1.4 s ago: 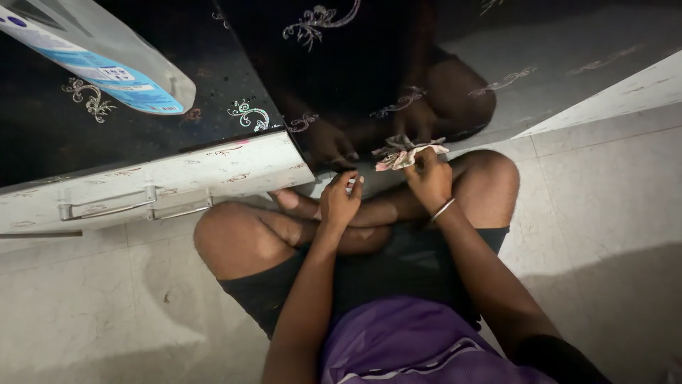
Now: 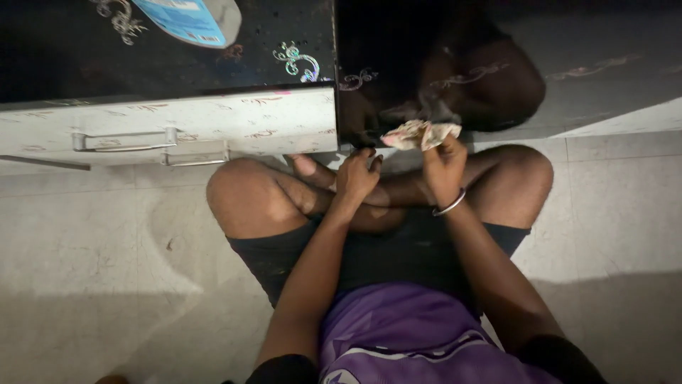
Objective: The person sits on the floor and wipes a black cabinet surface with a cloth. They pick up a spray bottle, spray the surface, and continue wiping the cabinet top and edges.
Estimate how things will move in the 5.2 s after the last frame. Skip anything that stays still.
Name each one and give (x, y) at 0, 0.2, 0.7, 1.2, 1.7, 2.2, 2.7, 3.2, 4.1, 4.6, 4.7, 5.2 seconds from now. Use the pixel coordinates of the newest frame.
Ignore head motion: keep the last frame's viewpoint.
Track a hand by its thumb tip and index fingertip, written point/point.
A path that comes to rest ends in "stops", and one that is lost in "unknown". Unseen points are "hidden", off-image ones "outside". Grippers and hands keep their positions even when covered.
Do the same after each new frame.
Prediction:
cream and pink patterned cloth: (421, 134) (394, 144) (391, 148) (403, 112) (476, 9) (421, 46) (377, 106) (357, 143) (373, 156) (409, 146) (412, 143) (472, 85)
left hand: (378, 158)/(373, 150) (377, 161)/(370, 154) (378, 163)/(371, 156) (381, 156)/(378, 151) (389, 155)/(386, 150) (389, 157)/(386, 154) (387, 158)/(384, 156) (388, 174)/(381, 171) (390, 191)/(379, 185) (397, 181)/(389, 168) (397, 179)/(390, 167) (395, 172)/(390, 166)
right hand: (424, 136)/(421, 133) (397, 147)/(393, 146) (401, 154)/(397, 153) (421, 113)/(411, 127) (484, 43)/(493, 20) (417, 64)/(427, 34) (381, 118)/(382, 102) (360, 147)/(357, 139) (372, 165)/(368, 156) (415, 150)/(415, 141) (419, 147)/(422, 137) (485, 85)/(493, 77)

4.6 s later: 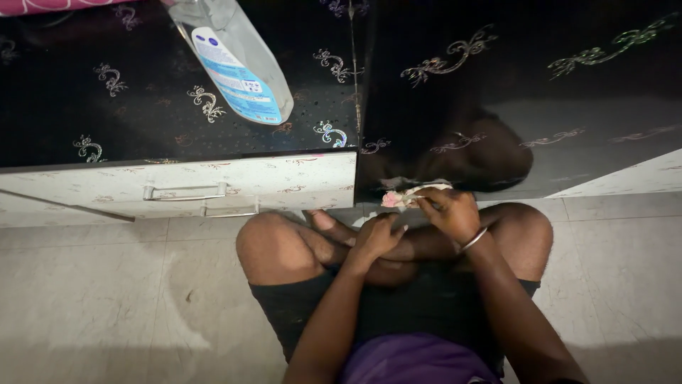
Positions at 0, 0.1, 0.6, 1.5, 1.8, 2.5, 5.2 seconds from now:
cream and pink patterned cloth: (412, 195) (415, 192) (458, 144) hidden hidden outside hidden
left hand: (405, 228)/(398, 216) (405, 226)/(399, 215) (403, 219)/(398, 214) (397, 209)/(394, 207) (397, 208)/(395, 206) (399, 207)/(395, 206) outside
right hand: (418, 199)/(418, 191) (421, 196)/(424, 187) (468, 143)/(475, 137) unknown

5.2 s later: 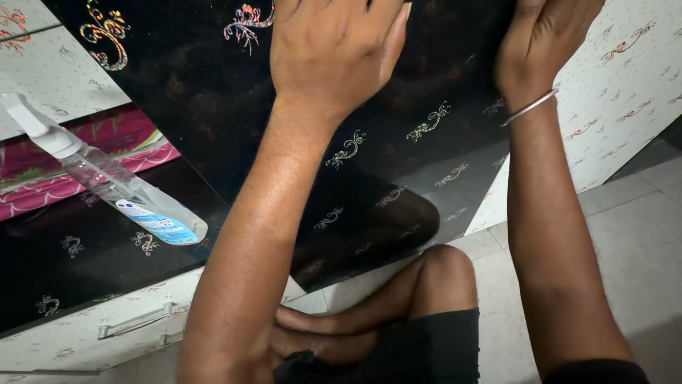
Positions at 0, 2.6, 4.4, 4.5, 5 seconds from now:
cream and pink patterned cloth: hidden (456, 98) (431, 152) (443, 152) (471, 94)
left hand: (395, 4)/outside (425, 17)/outside unknown
right hand: (532, 4)/outside (433, 128)/(426, 98) (419, 182)/(408, 157) (430, 177)/(419, 154) (450, 120)/(442, 81)

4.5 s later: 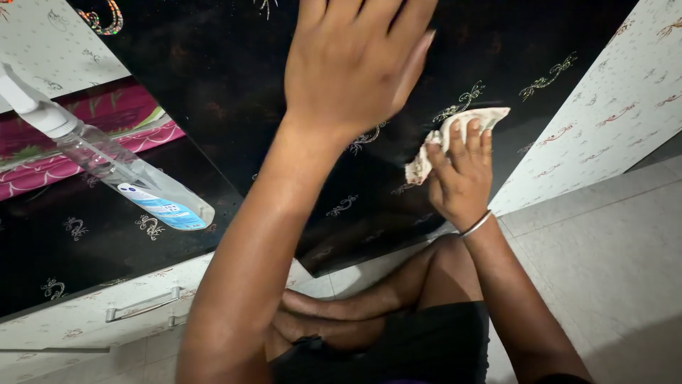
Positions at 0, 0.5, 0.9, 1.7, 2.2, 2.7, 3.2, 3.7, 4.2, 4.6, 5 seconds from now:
cream and pink patterned cloth: (453, 138) (487, 75) (390, 96) (398, 14) (495, 30) (567, 42) (547, 81) (507, 100) (415, 129) (399, 155) (383, 137)
left hand: (407, 52)/outside (333, 144)/(333, 107) (328, 153)/(319, 114) (324, 151)/(315, 125) (320, 149)/(314, 125) (317, 146)/(309, 121) (315, 147)/(309, 120) stops
right hand: (439, 165)/(428, 140) (463, 104)/(456, 61) (361, 128)/(341, 104) (427, 13)/outside outside (545, 62)/(581, 24) (524, 95)/(558, 65) (480, 115)/(516, 80) (395, 158)/(393, 120) (383, 176)/(373, 156) (359, 164)/(348, 143)

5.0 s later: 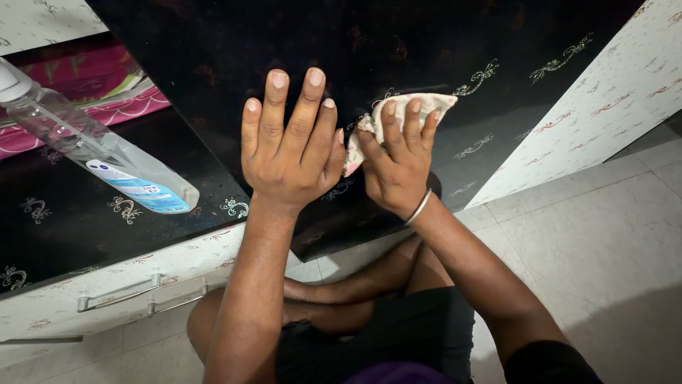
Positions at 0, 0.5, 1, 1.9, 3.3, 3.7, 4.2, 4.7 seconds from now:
cream and pink patterned cloth: (396, 123) (390, 118) (458, 75) (541, 88) (435, 154) (470, 108) (486, 85) (394, 131)
right hand: (370, 150)/(360, 127) (362, 145)/(343, 127) (435, 102)/(425, 67) (520, 106)/(547, 69) (420, 179)/(413, 153) (454, 133)/(446, 101) (464, 114)/(476, 71) (376, 164)/(366, 134)

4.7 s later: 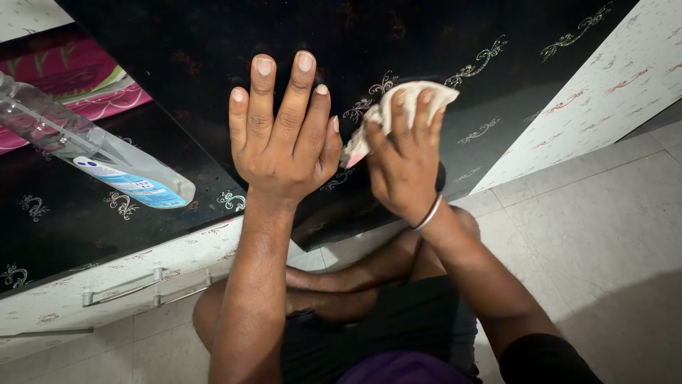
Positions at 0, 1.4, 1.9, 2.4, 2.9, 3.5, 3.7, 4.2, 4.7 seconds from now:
cream and pink patterned cloth: (399, 114) (461, 137) (512, 121) (496, 147) (491, 163) (465, 190) (460, 194) (471, 170) (490, 129)
right hand: (379, 149)/(369, 118) (446, 164)/(446, 134) (488, 143)/(510, 106) (479, 164)/(501, 134) (488, 164)/(494, 159) (468, 187)/(469, 188) (467, 189)/(465, 191) (480, 159)/(476, 163) (487, 135)/(521, 113)

